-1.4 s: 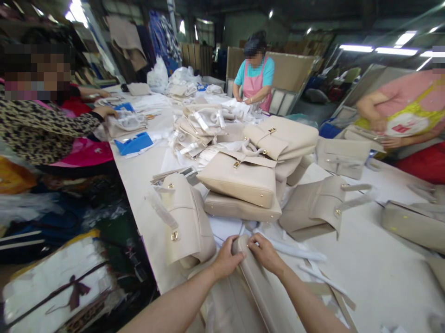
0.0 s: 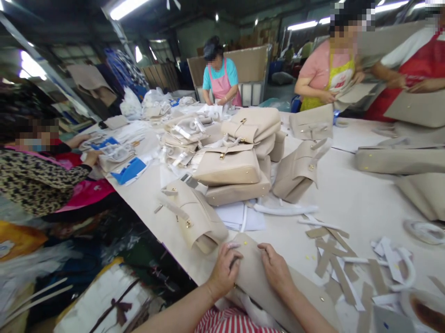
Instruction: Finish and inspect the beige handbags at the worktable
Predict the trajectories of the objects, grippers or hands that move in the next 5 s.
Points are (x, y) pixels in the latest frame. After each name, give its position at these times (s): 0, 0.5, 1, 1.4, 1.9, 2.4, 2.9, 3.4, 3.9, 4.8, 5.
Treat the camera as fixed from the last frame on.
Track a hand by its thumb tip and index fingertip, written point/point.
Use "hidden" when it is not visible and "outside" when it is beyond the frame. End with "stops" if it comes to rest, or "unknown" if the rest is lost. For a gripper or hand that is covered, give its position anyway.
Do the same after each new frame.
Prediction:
beige handbag with gold clasp: (263, 289) (256, 297) (255, 292) (258, 289) (254, 289) (249, 284) (248, 280) (248, 279) (250, 283) stops
left hand: (237, 260)/(242, 258) (230, 269)/(235, 264) (227, 269)/(232, 262) (227, 267)/(231, 261) (226, 264)/(230, 258) (228, 262)/(232, 255) stops
right hand: (264, 250)/(258, 247) (249, 250)/(246, 245) (241, 248)/(240, 247) (240, 250)/(240, 251) (239, 248)/(240, 245) (241, 239)/(241, 241) stops

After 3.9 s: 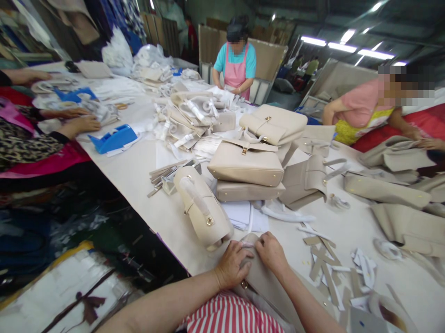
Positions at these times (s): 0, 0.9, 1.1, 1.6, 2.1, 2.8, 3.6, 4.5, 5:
beige handbag with gold clasp: (273, 290) (273, 289) (274, 289) (275, 290) (277, 290) (278, 285) (299, 292) (293, 294) (353, 298)
left hand: (250, 265)/(254, 259) (249, 265)/(253, 258) (249, 265)/(252, 257) (248, 264)/(252, 258) (250, 260)/(254, 254) (243, 256)/(240, 244) (288, 303)/(291, 295) outside/(283, 323) (330, 257)/(332, 264)
right hand: (260, 242)/(259, 246) (259, 242)/(257, 246) (260, 242)/(257, 245) (260, 242)/(257, 245) (264, 236)/(261, 236) (359, 301)/(350, 291) (323, 302)/(317, 298) outside outside/(338, 332)

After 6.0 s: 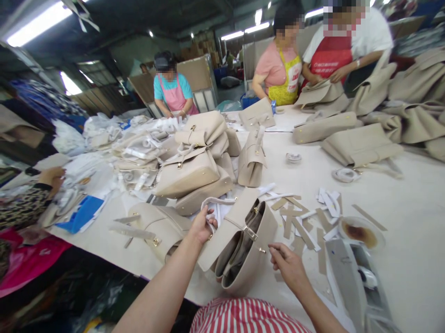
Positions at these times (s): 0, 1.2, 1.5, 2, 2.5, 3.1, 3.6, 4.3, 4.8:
beige handbag with gold clasp: (240, 242) (231, 236) stops
left hand: (207, 206)/(211, 211) (241, 243)/(252, 246) (237, 236)/(248, 237) (242, 244)/(250, 239) (242, 246)/(252, 245) (243, 246)/(252, 241) (243, 245)/(251, 240) (237, 241)/(243, 239) (237, 240)/(244, 234)
right hand: (271, 248)/(269, 248) (249, 242)/(246, 246) (251, 247)/(249, 252) (251, 249)/(252, 237) (248, 247)/(246, 244) (250, 245)/(254, 249) (249, 244)/(250, 248) (249, 260)/(245, 250) (249, 259)/(245, 249)

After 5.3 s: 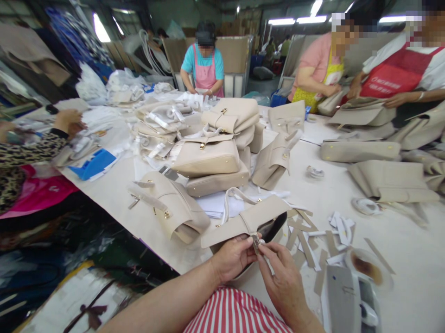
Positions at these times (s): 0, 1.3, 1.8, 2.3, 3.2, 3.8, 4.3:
left hand: (254, 240)/(260, 237) (262, 243)/(266, 241) (262, 238)/(268, 237) (265, 233)/(267, 243) (264, 235)/(266, 240) (261, 234)/(266, 237) (259, 233)/(264, 235)
right hand: (262, 259)/(259, 247) (263, 261)/(263, 248) (273, 247)/(271, 242) (273, 248)/(268, 243) (268, 255)/(265, 254) (266, 251)/(265, 252) (268, 251)/(264, 246)

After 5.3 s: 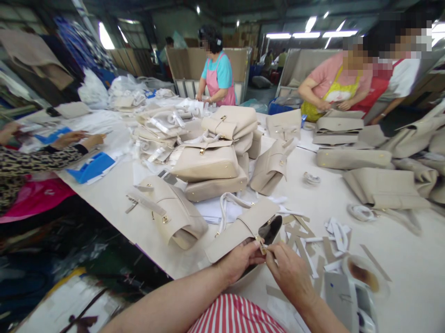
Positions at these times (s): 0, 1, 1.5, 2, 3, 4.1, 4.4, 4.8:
left hand: (260, 242)/(264, 241) (262, 241)/(264, 243) (264, 243)/(266, 243) (264, 245)/(267, 245) (267, 249)/(270, 249) (267, 247)/(268, 246) (267, 246)/(266, 244) (267, 246)/(264, 243)
right hand: (269, 251)/(268, 254) (267, 256)/(266, 256) (270, 253)/(271, 256) (265, 255)/(263, 261) (269, 260)/(268, 268) (270, 260)/(269, 263) (270, 263)/(268, 258) (270, 262)/(269, 260)

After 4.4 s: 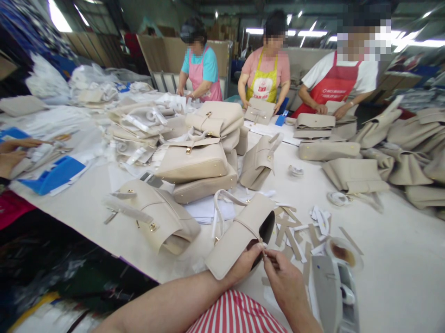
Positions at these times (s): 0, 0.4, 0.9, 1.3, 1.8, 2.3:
right hand: (266, 258)/(263, 253) (266, 258)/(264, 255) (267, 256)/(267, 259) (268, 256)/(271, 262) (264, 248)/(269, 255) (272, 229)/(273, 232)

